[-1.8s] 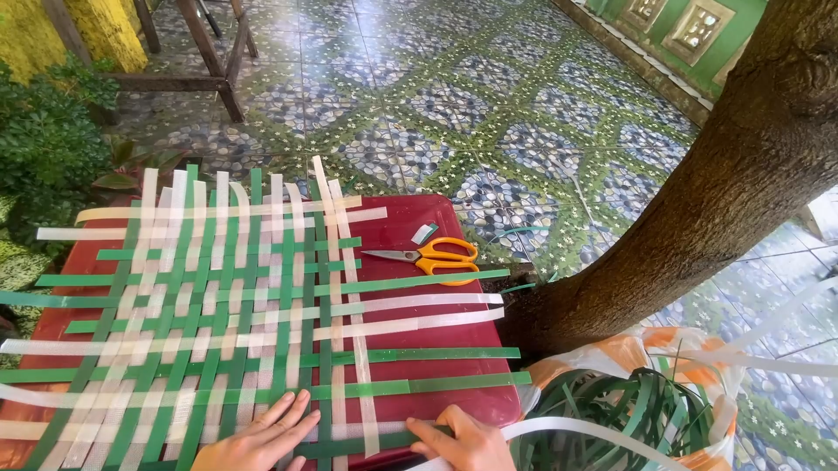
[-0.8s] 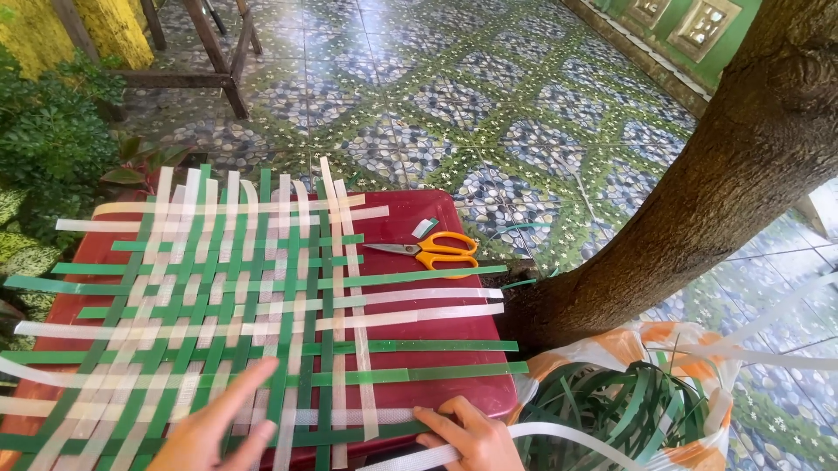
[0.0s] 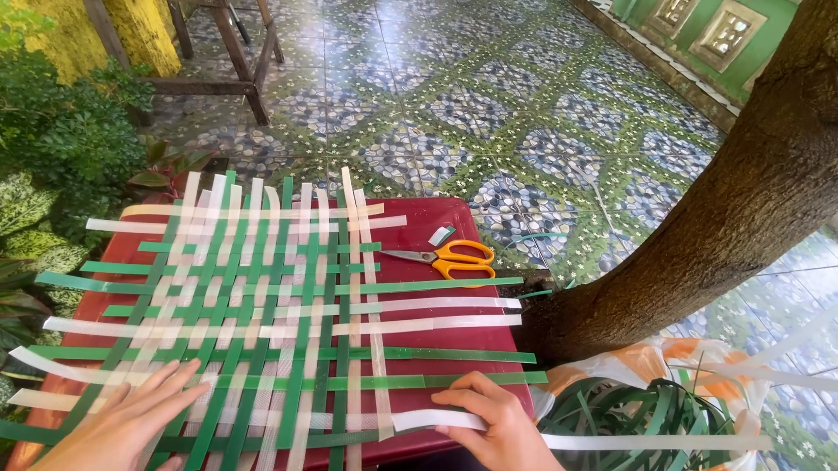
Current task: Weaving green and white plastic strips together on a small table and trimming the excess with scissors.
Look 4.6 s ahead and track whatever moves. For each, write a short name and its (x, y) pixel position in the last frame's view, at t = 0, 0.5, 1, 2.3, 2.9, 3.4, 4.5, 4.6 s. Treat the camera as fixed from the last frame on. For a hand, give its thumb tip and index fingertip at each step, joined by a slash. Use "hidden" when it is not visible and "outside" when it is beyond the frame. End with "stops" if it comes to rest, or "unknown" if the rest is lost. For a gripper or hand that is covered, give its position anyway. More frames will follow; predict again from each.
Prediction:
green and white woven mat: (244, 332) (242, 318) (243, 318) (235, 324) (231, 325) (228, 325) (225, 326) (232, 326)
long white plastic strip: (589, 442) (592, 443) (583, 454) (405, 450) (525, 434) (524, 448) (538, 446) (584, 456)
left hand: (200, 462)/(215, 381) (202, 447)/(224, 386) (202, 443)/(226, 383) (340, 467)/(336, 431) outside/(331, 433) (324, 455)/(332, 443) (350, 470)/(318, 463) (347, 469)/(316, 466)
right hand: (437, 427)/(431, 401) (439, 423)/(421, 400) (424, 424)/(420, 391) (399, 447)/(404, 420) (398, 444)/(394, 420) (404, 438)/(406, 418) (404, 453)/(406, 394) (451, 458)/(451, 381)

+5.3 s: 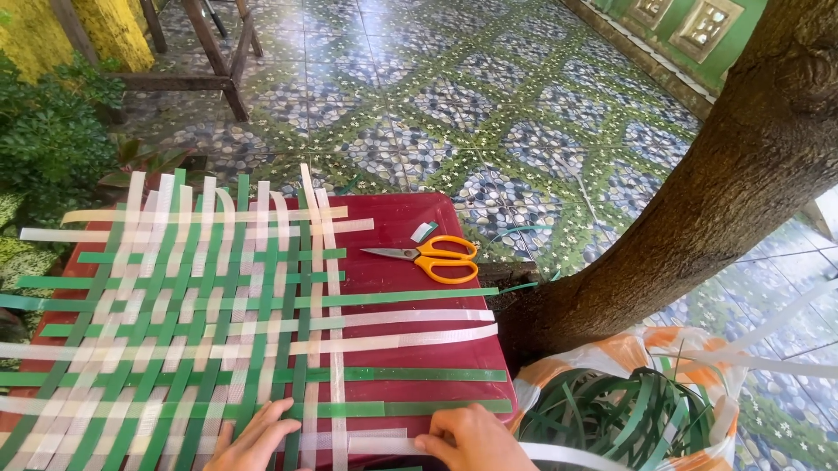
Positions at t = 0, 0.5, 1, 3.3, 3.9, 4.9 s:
green and white woven mat: (203, 334) (201, 333) (205, 330) (186, 330) (191, 330) (177, 366)
long white plastic strip: (550, 453) (536, 441) (532, 442) (512, 387) (590, 397) (533, 372)
left hand: (324, 470)/(303, 426) outside/(306, 423) outside/(306, 431) (229, 462)/(207, 467) (328, 354)/(312, 296) (307, 466)/(295, 404)
right hand: (417, 440)/(441, 448) (387, 434)/(409, 440) (363, 435)/(384, 440) (525, 396)/(521, 411) (466, 342)/(484, 359) (386, 344)/(410, 358)

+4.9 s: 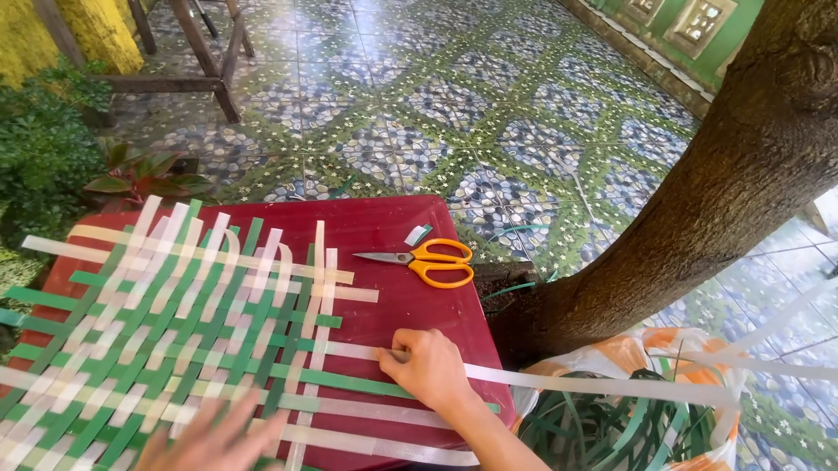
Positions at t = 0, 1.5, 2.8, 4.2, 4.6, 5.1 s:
green and white woven mat: (160, 382) (159, 388) (150, 394) (159, 387) (142, 386) (141, 396)
long white plastic strip: (530, 381) (506, 389) (491, 382) (493, 380) (484, 386) (465, 390)
left hand: outside/(286, 417) (296, 362)/(278, 364) (297, 357)/(279, 362) (300, 360)/(278, 348) (279, 375)/(230, 326) (279, 387)/(232, 332)
right hand: (379, 354)/(403, 368) (350, 344)/(374, 363) (351, 348)/(379, 370) (340, 340)/(365, 361) (337, 340)/(357, 362) (320, 338)/(340, 355)

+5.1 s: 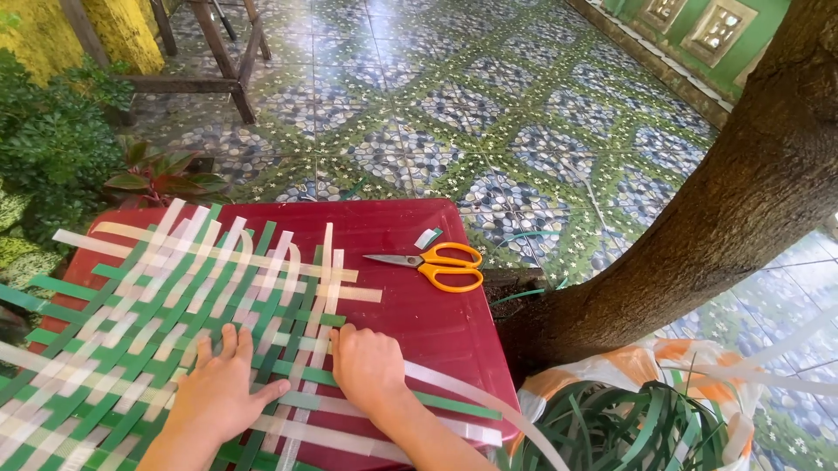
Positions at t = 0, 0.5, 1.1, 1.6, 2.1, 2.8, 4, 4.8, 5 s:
green and white woven mat: (157, 385) (183, 410) stops
long white plastic strip: (474, 394) (490, 361) (488, 358) (480, 356) (477, 353) (480, 352) (482, 353) (485, 365) (491, 363)
left hand: (289, 383)/(245, 327) (307, 414)/(261, 349) (275, 385)/(274, 344) (274, 386)/(282, 351) (304, 372)/(279, 363) (279, 358)/(283, 375) (300, 358)/(267, 351) (282, 376)/(270, 326) (283, 373)/(274, 325)
right hand: (331, 336)/(350, 354) (357, 354)/(384, 365) (356, 340)/(379, 365) (351, 335)/(368, 355) (352, 335)/(368, 360) (353, 336)/(369, 360) (351, 336)/(366, 358) (361, 340)/(382, 358) (359, 334)/(378, 353)

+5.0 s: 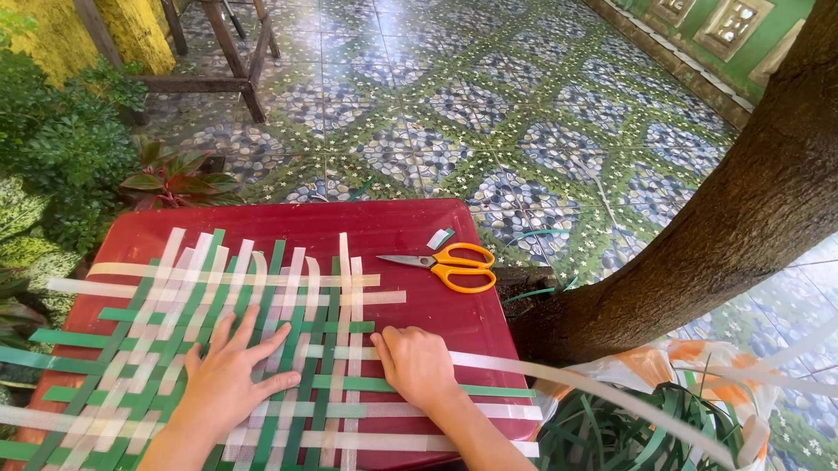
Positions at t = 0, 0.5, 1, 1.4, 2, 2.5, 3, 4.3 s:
long white plastic strip: (504, 365) (482, 357) (483, 357) (483, 356) (487, 353) (483, 360) (478, 356) (473, 361)
left hand: (299, 376)/(288, 328) (298, 375)/(278, 321) (274, 363)/(261, 350) (291, 363)/(263, 355) (293, 365)/(269, 358) (278, 388)/(266, 323) (279, 392)/(250, 304) (269, 360)/(237, 362)

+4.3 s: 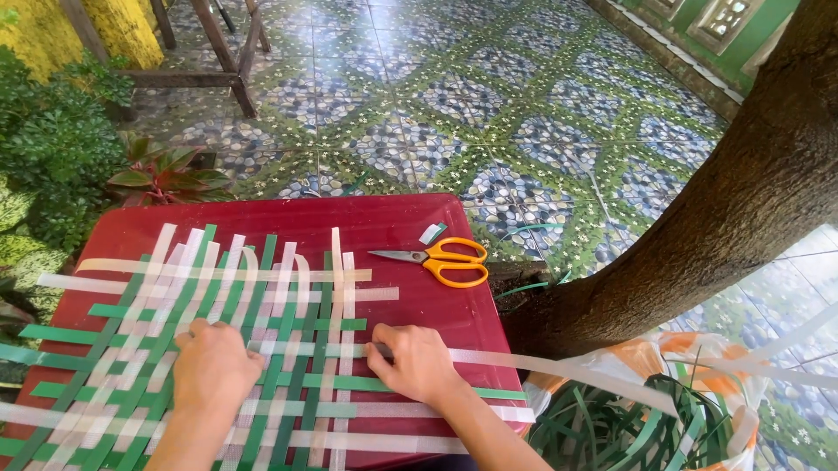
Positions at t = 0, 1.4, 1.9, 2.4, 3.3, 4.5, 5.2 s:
long white plastic strip: (465, 356) (465, 356) (453, 349) (465, 360) (454, 360) (442, 363) (437, 361)
left hand: (260, 356)/(227, 358) (242, 382)/(229, 315) (244, 381)/(230, 314) (245, 379)/(232, 314) (227, 353)/(197, 361) (219, 355)/(199, 342) (216, 357)/(199, 349)
right hand: (369, 347)/(383, 355) (377, 346)/(393, 354) (359, 342)/(378, 349) (370, 346)/(383, 360) (361, 347)/(388, 358) (349, 343)/(374, 352) (361, 348)/(371, 360)

